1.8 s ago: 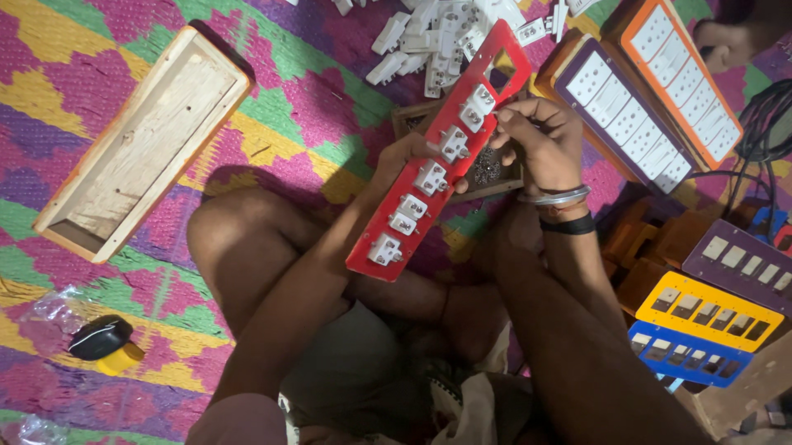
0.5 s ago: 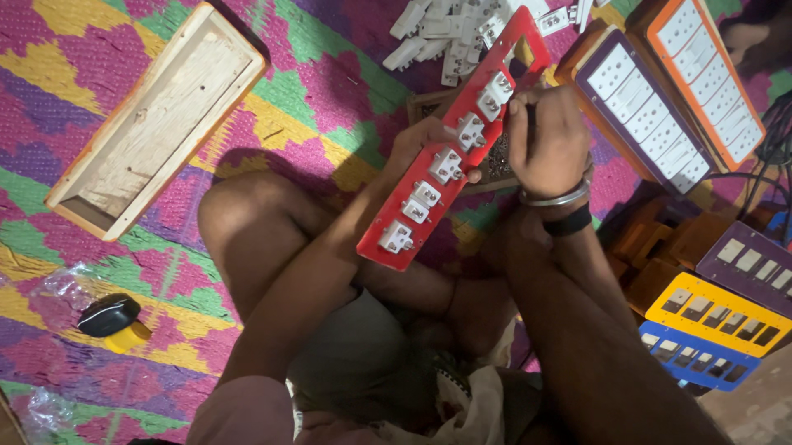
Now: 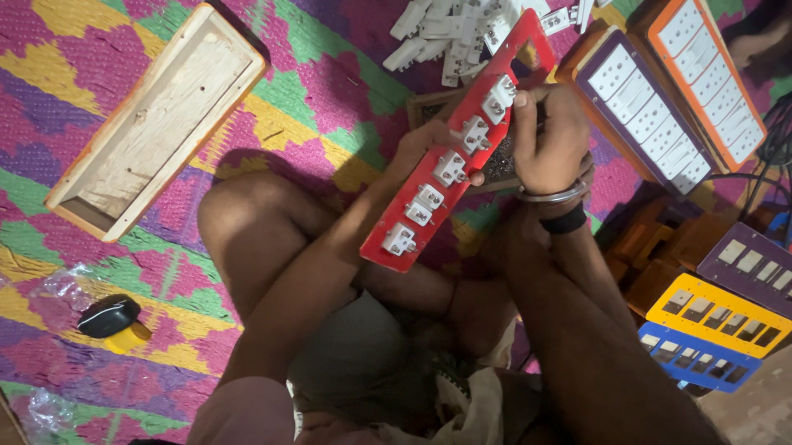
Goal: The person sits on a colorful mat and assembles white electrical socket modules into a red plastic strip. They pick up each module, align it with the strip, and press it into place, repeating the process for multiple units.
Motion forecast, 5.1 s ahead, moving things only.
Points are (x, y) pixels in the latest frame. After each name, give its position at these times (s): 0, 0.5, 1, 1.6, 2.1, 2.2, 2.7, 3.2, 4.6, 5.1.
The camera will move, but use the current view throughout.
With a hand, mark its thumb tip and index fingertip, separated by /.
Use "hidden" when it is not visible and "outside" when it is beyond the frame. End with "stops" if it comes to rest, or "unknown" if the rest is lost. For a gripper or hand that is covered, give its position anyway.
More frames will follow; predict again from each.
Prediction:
red plastic strip with white socket modules: (457, 150) (451, 139) (452, 139) (441, 139) (453, 151) (454, 158) (459, 169) (461, 170) (449, 143) (459, 151)
left hand: (458, 136)/(491, 124) (450, 116)/(495, 107) (445, 112)/(486, 100) (439, 118)/(469, 111) (458, 137)/(483, 103) (460, 149)/(488, 94) (466, 162)/(502, 97) (472, 162)/(506, 91) (458, 129)/(472, 82) (478, 130)/(487, 93)
right hand: (525, 96)/(532, 109) (506, 150)/(508, 104) (525, 147)/(509, 138) (491, 157)/(491, 145) (520, 124)/(519, 124) (528, 115)/(525, 117) (522, 105)/(523, 108) (519, 110)/(525, 106) (510, 150)/(510, 134) (500, 163)/(502, 151)

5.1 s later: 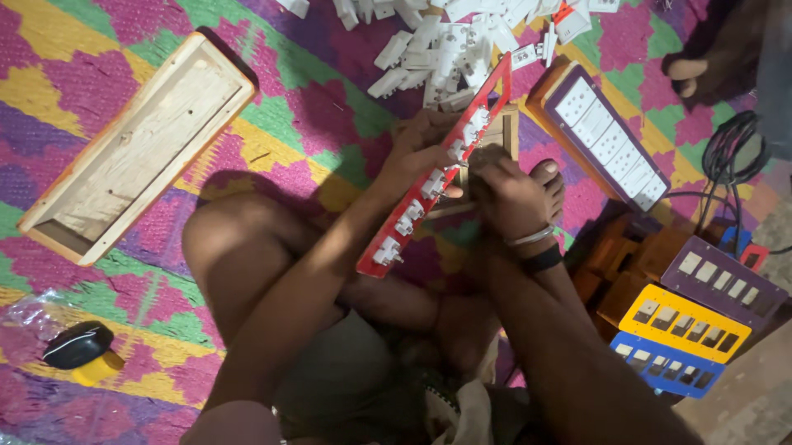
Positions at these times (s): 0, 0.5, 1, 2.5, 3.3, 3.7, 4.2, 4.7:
red plastic strip with white socket modules: (439, 172) (445, 178) (450, 185) (454, 195) (438, 168) stops
left hand: (456, 152)/(464, 119) (460, 166)/(466, 130) (465, 176)/(469, 142) (470, 187)/(476, 156) (441, 146)/(453, 113) stops
right hand: (477, 183)/(479, 173) (496, 159)/(495, 157) (491, 146)/(491, 142) (501, 139)/(516, 132) (502, 163)/(503, 152) (475, 180)/(473, 173) (476, 182)/(473, 174) (478, 178)/(479, 169)

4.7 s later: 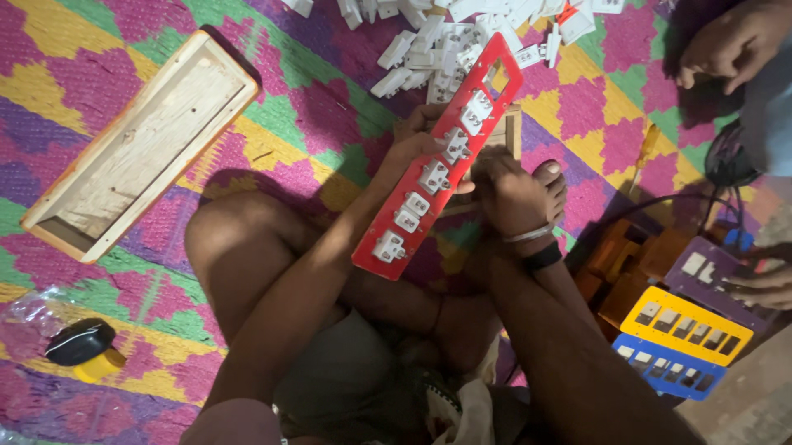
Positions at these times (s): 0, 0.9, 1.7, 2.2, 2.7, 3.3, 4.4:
red plastic strip with white socket modules: (441, 163) (446, 175) (447, 172) (448, 173) (449, 176) (446, 169) (342, 67)
left hand: (441, 144)/(450, 112) (451, 159)/(463, 122) (453, 156)/(458, 120) (455, 152)/(462, 118) (458, 162)/(468, 121) (446, 143)/(460, 111) (337, 62)/(348, 20)
right hand: (480, 179)/(480, 170) (491, 150)/(488, 148) (488, 145)/(493, 144) (502, 145)/(502, 149) (491, 153)/(497, 150) (507, 161)/(495, 144) (510, 90)/(505, 82)

